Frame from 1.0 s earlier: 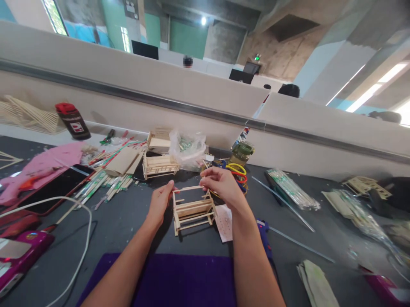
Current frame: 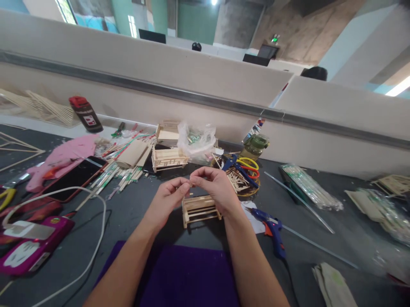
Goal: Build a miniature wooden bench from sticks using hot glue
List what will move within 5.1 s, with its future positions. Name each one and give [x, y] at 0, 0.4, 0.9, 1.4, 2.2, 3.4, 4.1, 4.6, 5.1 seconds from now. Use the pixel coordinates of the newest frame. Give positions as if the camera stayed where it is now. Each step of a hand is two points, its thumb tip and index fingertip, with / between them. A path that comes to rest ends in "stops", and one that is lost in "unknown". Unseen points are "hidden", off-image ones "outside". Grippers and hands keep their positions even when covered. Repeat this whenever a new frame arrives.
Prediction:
short wooden stick: [190, 182] [191, 183] [189, 185] [198, 182] [197, 176] [198, 176] [198, 174] [199, 174] [187, 176]
miniature wooden bench frame: [201, 210] [201, 210] [201, 210] [202, 205] [199, 192] [200, 192] [200, 192] [200, 191] [197, 194]
left hand: [191, 185]/[190, 193] [191, 187]/[190, 192] [186, 184]/[186, 190] [178, 178]/[178, 187] [176, 177]/[180, 184] [179, 176]/[182, 178] [179, 176]/[181, 176] [176, 175]/[180, 177] [186, 179]/[186, 180]
right hand: [188, 179]/[191, 179] [191, 184]/[190, 177] [196, 186]/[192, 181] [216, 186]/[214, 182] [219, 180]/[217, 179] [217, 181]/[213, 179] [215, 182]/[213, 177] [216, 180]/[213, 176] [194, 174]/[190, 175]

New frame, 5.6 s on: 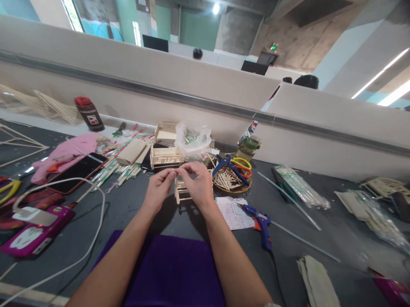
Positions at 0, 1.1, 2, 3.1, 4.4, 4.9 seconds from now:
short wooden stick: [177, 171] [183, 172] [185, 176] [183, 179] [191, 177] [183, 177]
miniature wooden bench frame: [186, 188] [189, 188] [188, 191] [188, 193] [193, 190] [195, 190]
left hand: [177, 172]/[180, 173] [172, 169]/[178, 170] [186, 188]/[184, 183] [184, 183]/[187, 184] [190, 183]/[189, 184] [190, 183]/[187, 182]
right hand: [182, 169]/[180, 171] [191, 170]/[189, 173] [192, 182]/[194, 176] [191, 185]/[192, 184] [206, 180]/[205, 180] [284, 218]/[282, 224]

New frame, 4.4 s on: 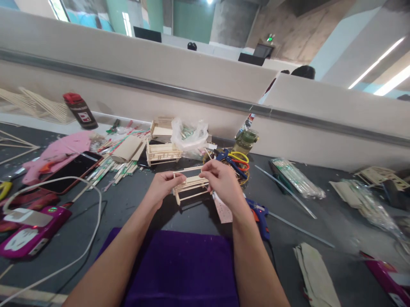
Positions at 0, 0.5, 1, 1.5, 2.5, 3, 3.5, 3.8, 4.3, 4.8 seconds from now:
blue hot glue gun: [260, 213] [260, 213] [258, 210] [262, 204] [265, 204] [266, 204] [277, 200] [241, 186] [218, 192] [219, 192]
short wooden stick: [188, 172] [180, 173] stops
right hand: [204, 174]/[203, 174] [282, 208]/[280, 214] [261, 222]/[264, 226] [261, 216]/[266, 212] [260, 211]/[268, 209] [258, 210]/[267, 211] [264, 208]/[271, 201] [231, 196]/[231, 194] [211, 200]/[211, 198] [211, 200]/[211, 200]

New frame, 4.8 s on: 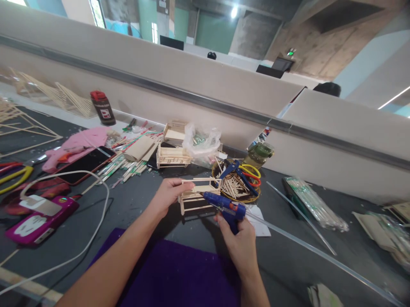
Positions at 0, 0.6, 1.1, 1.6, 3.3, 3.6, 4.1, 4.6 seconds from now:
blue hot glue gun: [227, 207] [217, 169] [207, 172] [207, 171] [217, 166] [212, 166] [221, 168] [217, 169]
short wooden stick: [189, 181] [193, 176] [189, 171] [189, 171] hidden [194, 176] [188, 165] [185, 165]
left hand: [196, 186]/[196, 186] [196, 179]/[196, 182] [194, 174]/[193, 178] [194, 174]/[193, 173] unknown
right hand: [219, 215]/[218, 214] [204, 177]/[209, 175] [197, 176]/[205, 168] [198, 176]/[206, 168] [202, 175]/[205, 174] [197, 177]/[201, 173] [210, 172]/[209, 177] [207, 176]/[209, 184]

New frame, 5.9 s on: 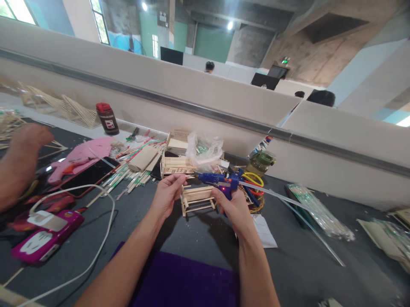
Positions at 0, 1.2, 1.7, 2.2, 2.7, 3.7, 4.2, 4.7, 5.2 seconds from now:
blue hot glue gun: hidden [222, 181] [222, 181] [222, 182] [221, 183] [221, 184] [215, 186] stops
short wooden stick: [190, 177] [190, 177] [191, 177] [189, 177] [188, 177] [181, 174] stops
left hand: [187, 177]/[186, 179] [186, 176]/[186, 180] [185, 177]/[187, 181] [184, 176]/[185, 183] [184, 175]/[184, 186] [181, 173]/[183, 181] stops

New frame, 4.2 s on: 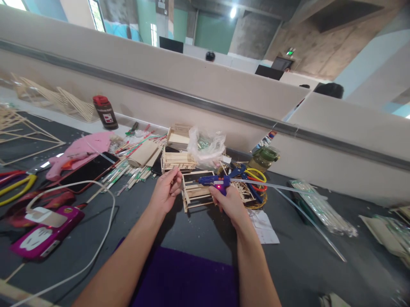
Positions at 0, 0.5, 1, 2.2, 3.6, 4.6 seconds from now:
blue hot glue gun: [218, 182] [216, 182] [216, 182] [216, 183] [217, 182] [267, 193]
right hand: [209, 186]/[215, 202] [210, 186]/[212, 198] [210, 186]/[211, 196] [210, 188]/[211, 196] [210, 187]/[214, 200] [257, 196]/[258, 202]

